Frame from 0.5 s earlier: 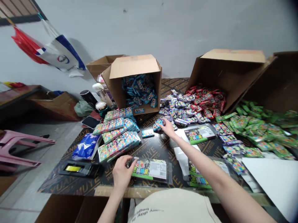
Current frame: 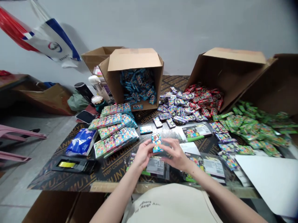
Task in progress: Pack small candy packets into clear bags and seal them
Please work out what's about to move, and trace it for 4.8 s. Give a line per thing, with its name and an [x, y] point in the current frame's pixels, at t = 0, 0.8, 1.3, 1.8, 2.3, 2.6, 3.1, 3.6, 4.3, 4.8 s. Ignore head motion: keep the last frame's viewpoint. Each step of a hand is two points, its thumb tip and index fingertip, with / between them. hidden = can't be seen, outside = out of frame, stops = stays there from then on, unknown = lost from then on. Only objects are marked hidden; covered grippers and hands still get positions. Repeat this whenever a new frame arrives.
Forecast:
clear bag with printed card: [150, 167] [149, 157] [149, 156] [150, 155] [146, 151] [146, 151] [143, 155] [147, 152] [152, 149] [153, 150]
blue candy packet: [157, 142] [173, 150] [168, 156] [167, 154] hidden hidden hidden hidden hidden hidden
purple candy packet: [171, 124] [171, 124] [171, 124] [171, 124] [171, 122] [166, 136] [164, 144] [166, 150] hidden hidden
left hand: [157, 144]/[157, 140] [153, 165]/[154, 143] [151, 166]/[153, 142] [152, 165]/[152, 140] [151, 159]/[150, 139] [154, 150]/[151, 141] [162, 148]/[160, 146] [150, 161]/[151, 139] [155, 155]/[157, 138] [154, 156]/[156, 142]
right hand: [162, 157]/[158, 145] [174, 160]/[174, 143] [170, 166]/[169, 143] [168, 168]/[167, 144] [168, 126]/[172, 117] [171, 139]/[167, 126] [167, 154]/[167, 135] [170, 158]/[165, 141] [191, 124]/[193, 116] [205, 110]/[210, 105]

